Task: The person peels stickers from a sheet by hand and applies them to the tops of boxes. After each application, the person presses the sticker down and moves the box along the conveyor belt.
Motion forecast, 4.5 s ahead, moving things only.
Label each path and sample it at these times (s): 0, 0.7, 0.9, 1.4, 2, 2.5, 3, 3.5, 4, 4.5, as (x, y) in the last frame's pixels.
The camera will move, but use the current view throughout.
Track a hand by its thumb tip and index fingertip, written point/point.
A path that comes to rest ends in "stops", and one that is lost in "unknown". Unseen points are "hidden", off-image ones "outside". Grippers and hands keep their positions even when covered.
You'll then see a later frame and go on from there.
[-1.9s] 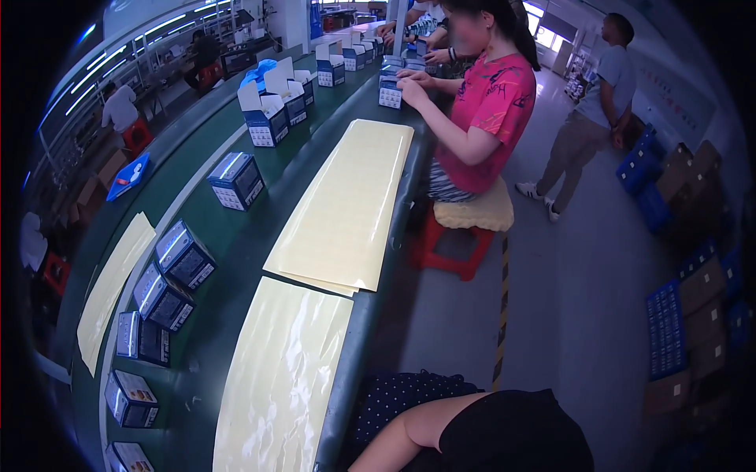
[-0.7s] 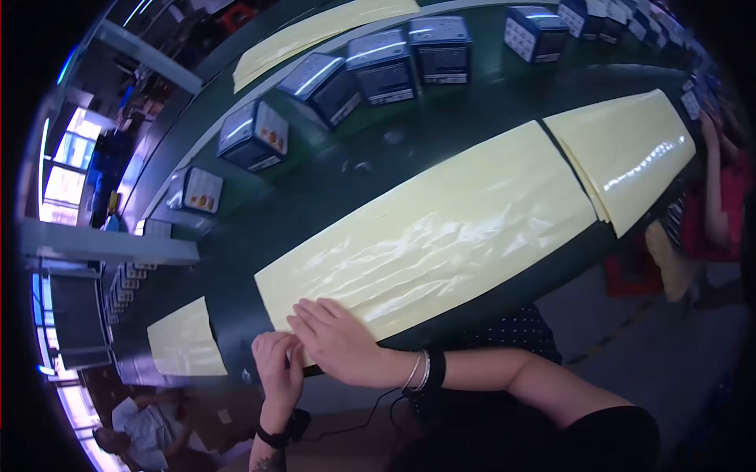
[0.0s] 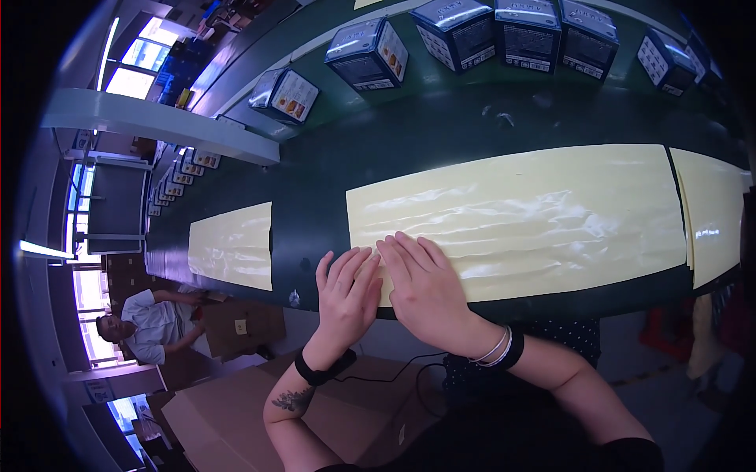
yellow sticker backing sheet: (526, 224) (532, 217) (539, 217) (540, 225) (550, 222) (558, 220) (559, 211) (565, 223) (569, 224) (574, 229)
small clear round sticker: hidden (371, 264) (421, 160) (513, 37) (517, 33) (524, 24) hidden hidden hidden hidden
left hand: (377, 282)/(380, 264) (379, 271)/(372, 260) (423, 166)/(413, 152) (512, 42)/(505, 31) (514, 33)/(510, 20) (521, 26)/(516, 20) (524, 130)/(529, 78) (449, 294)/(453, 274) (449, 300)/(454, 292) (454, 260)/(449, 247)
right hand: (399, 285)/(385, 243) (407, 281)/(396, 239) (457, 305)/(443, 269) (545, 268)/(550, 241) unknown

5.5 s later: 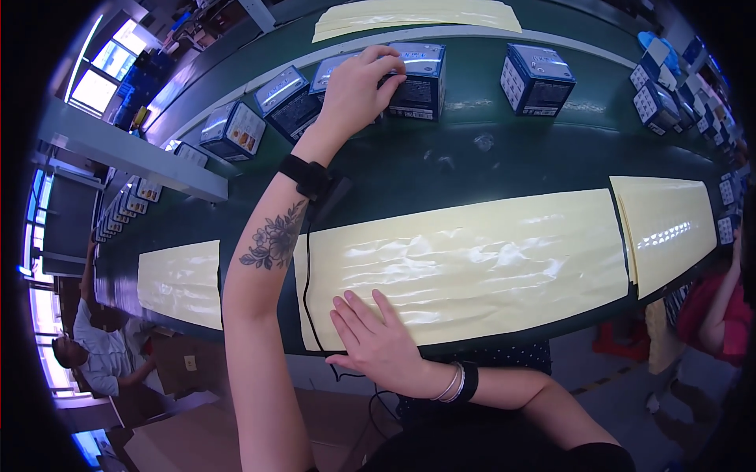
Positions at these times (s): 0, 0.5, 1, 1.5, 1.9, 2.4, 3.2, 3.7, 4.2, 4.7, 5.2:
yellow sticker backing sheet: (467, 271) (457, 271) (465, 273) (470, 273) (495, 266) (513, 269) (508, 264) (488, 269) (488, 257) (502, 254) (514, 254)
small clear round sticker: hidden hidden hidden hidden (455, 138) (509, 75) hidden hidden hidden hidden hidden
left hand: (399, 81)/(399, 67) (314, 312)/(319, 289) (330, 324)/(331, 310) (324, 335)/(322, 332) (451, 146)/(442, 125) (509, 80)/(499, 69) (491, 97)/(492, 77) (348, 310)/(347, 291) (364, 330)/(359, 312) (348, 332)/(348, 326) (330, 341)/(330, 339)
right hand: (331, 360)/(338, 314) (347, 340)/(349, 320) (355, 328)/(354, 305) (356, 330)/(354, 307) (360, 336)/(360, 310) (371, 341)/(366, 312) (380, 333)/(377, 308) (382, 326)/(381, 300) (382, 334)/(375, 306) (372, 335)/(371, 316) (369, 335)/(375, 317)

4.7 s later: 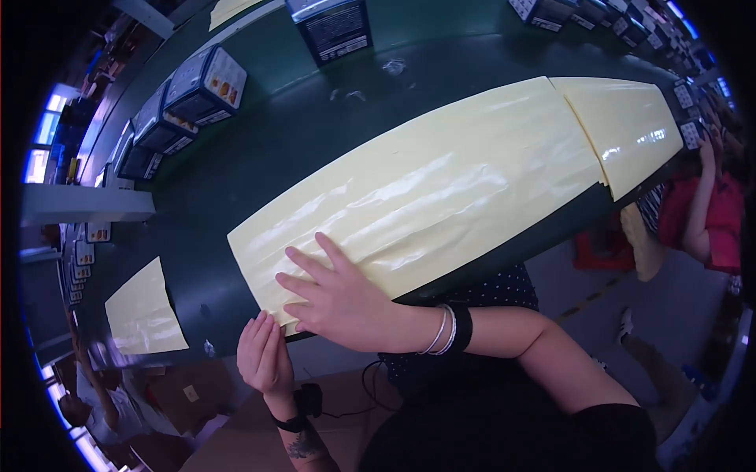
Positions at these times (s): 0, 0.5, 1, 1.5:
yellow sticker backing sheet: (425, 198) (441, 195) (471, 181) (497, 166)
small clear round sticker: hidden hidden (270, 266) (526, 1)
left hand: (282, 328)/(278, 323) (268, 343)/(266, 342) (263, 270)/(257, 265) (526, 7)/outside
right hand: (303, 327)/(297, 307) (301, 327)/(301, 306) (452, 307)/(442, 301) (526, 203)/(531, 190)

